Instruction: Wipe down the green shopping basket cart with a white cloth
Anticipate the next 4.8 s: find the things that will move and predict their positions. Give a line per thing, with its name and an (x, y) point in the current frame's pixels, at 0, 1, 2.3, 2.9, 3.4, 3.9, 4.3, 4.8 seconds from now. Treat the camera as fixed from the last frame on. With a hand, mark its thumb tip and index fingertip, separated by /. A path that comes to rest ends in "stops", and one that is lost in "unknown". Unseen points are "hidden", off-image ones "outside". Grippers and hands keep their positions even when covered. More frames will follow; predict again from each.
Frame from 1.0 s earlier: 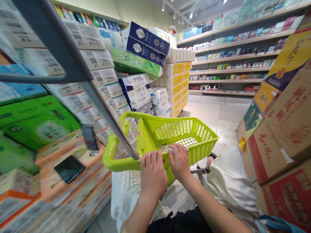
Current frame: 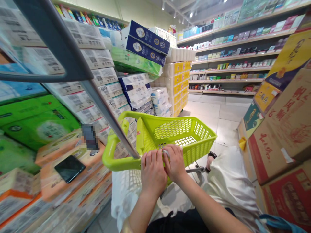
green shopping basket cart: (165, 137) (166, 137) (167, 137) (169, 136) (172, 137) stops
white cloth: (166, 153) (169, 151) (173, 148) (178, 145) (176, 146) (178, 147) (175, 148) (179, 146)
left hand: (160, 164)/(161, 151) (160, 165)/(162, 150) (164, 164)/(165, 148) (164, 161)/(166, 147) (164, 159)/(165, 146) (164, 158)/(166, 147) stops
right hand: (167, 152)/(164, 150) (167, 151)/(165, 149) (172, 147)/(170, 147) (176, 145)/(175, 144) (176, 146)/(174, 145) (178, 147)/(175, 145) (176, 147)/(174, 146) (180, 145)/(178, 144)

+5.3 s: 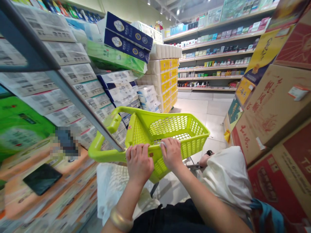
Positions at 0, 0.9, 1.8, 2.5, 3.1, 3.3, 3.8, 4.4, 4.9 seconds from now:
white cloth: (163, 144) (171, 141) (166, 145) (171, 143) (181, 144) (159, 153) (154, 157) (157, 156) (176, 149)
left hand: (147, 156)/(149, 145) (147, 158)/(150, 146) (148, 158)/(150, 147) (148, 159)/(150, 147) (148, 159)/(151, 147) (148, 160)/(152, 147) (149, 161)/(153, 145) (150, 161)/(156, 146) (150, 160)/(156, 146)
right hand: (163, 143)/(162, 143) (170, 140)/(169, 141) (164, 145)/(162, 143) (170, 147)/(167, 142) (179, 150)/(178, 141) (164, 156)/(158, 149) (155, 157)/(150, 154) (159, 156)/(154, 152) (177, 149)/(174, 145)

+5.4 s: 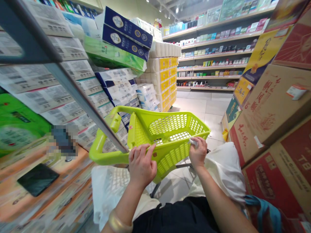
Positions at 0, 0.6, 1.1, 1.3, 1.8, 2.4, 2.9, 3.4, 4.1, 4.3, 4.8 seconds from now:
green shopping basket cart: (156, 133) (155, 134) (154, 134) (153, 134) (153, 134) (153, 135) (153, 135) (154, 135) (152, 136) stops
white cloth: (193, 142) (201, 140) (205, 139) (193, 143) (195, 140) (177, 141) (170, 147) (172, 148) (176, 144) (169, 148) (165, 149)
left hand: (150, 159)/(155, 145) (148, 159)/(153, 146) (146, 159)/(151, 147) (145, 159)/(151, 147) (145, 159)/(151, 147) (144, 160)/(151, 148) (144, 160)/(150, 149) (144, 159)/(149, 149) (161, 159)/(163, 145) (160, 160)/(162, 146) (158, 159)/(160, 148)
right hand: (192, 143)/(190, 140) (199, 142)/(197, 138) (203, 141)/(201, 137) (194, 144)/(192, 140) (195, 143)/(193, 137) (175, 143)/(171, 142) (167, 148)/(165, 146) (168, 148)/(166, 145) (174, 144)/(172, 143) (169, 146)/(167, 145) (165, 148)/(163, 147)

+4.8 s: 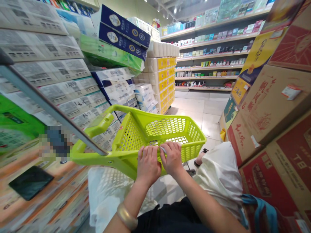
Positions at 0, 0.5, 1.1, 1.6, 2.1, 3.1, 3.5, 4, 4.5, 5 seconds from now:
white cloth: (163, 150) (166, 149) (169, 149) (173, 147) (182, 143) (183, 145) (172, 148) (180, 145) (191, 141) (182, 144)
right hand: (163, 148)/(161, 147) (165, 148)/(163, 147) (168, 148)/(166, 147) (173, 146)/(171, 145) (181, 143)/(179, 143) (183, 145)/(180, 144) (173, 146)/(171, 145) (179, 143)/(177, 143) (189, 140)/(187, 140) (180, 143)/(178, 142)

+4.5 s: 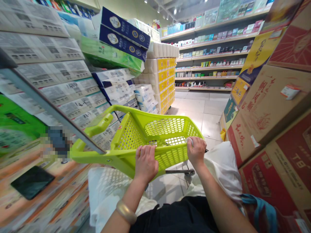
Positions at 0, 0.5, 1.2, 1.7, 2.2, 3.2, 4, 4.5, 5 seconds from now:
green shopping basket cart: (147, 137) (147, 137) (146, 136) (148, 136) (148, 135) (148, 132) (147, 132) (150, 133) (157, 128)
white cloth: (190, 141) (181, 144) (181, 143) (171, 144) (178, 141) (162, 141) (186, 139) (190, 143) (184, 148)
left hand: (153, 159)/(156, 148) (150, 159)/(154, 148) (151, 158)/(154, 147) (151, 158)/(155, 146) (152, 156)/(155, 145) (153, 152)/(155, 142) (149, 150)/(152, 140) (147, 149)/(152, 138) (148, 144)/(147, 128)
right hand: (188, 140)/(186, 140) (179, 143)/(177, 142) (180, 141)/(178, 141) (170, 144)/(169, 143) (177, 140)/(175, 140) (161, 141)/(161, 141) (184, 138)/(183, 138) (189, 141)/(188, 141) (183, 147)/(181, 146)

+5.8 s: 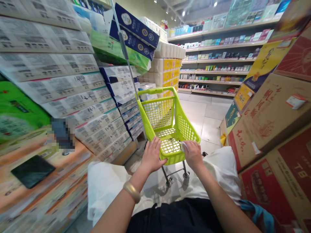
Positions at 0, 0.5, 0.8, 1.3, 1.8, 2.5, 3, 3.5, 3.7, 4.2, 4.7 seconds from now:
white cloth: (184, 147) (175, 151) (174, 150) (182, 150) (180, 152) (184, 149) (174, 154) (170, 155) (182, 151) (172, 154) (168, 155)
left hand: (165, 158)/(163, 142) (163, 159)/(163, 150) (164, 159)/(165, 149) (165, 159)/(166, 150) (164, 160)/(165, 151) (165, 160)/(166, 153) (164, 160)/(165, 153) stops
right hand: (183, 145)/(181, 144) (175, 151)/(172, 149) (173, 150)/(172, 149) (181, 149)/(179, 147) (178, 151)/(176, 149) (182, 149)/(180, 148) (173, 153)/(171, 152) (170, 154)/(168, 154) (180, 150)/(178, 149) (172, 153)/(170, 153) (167, 154)/(166, 155)

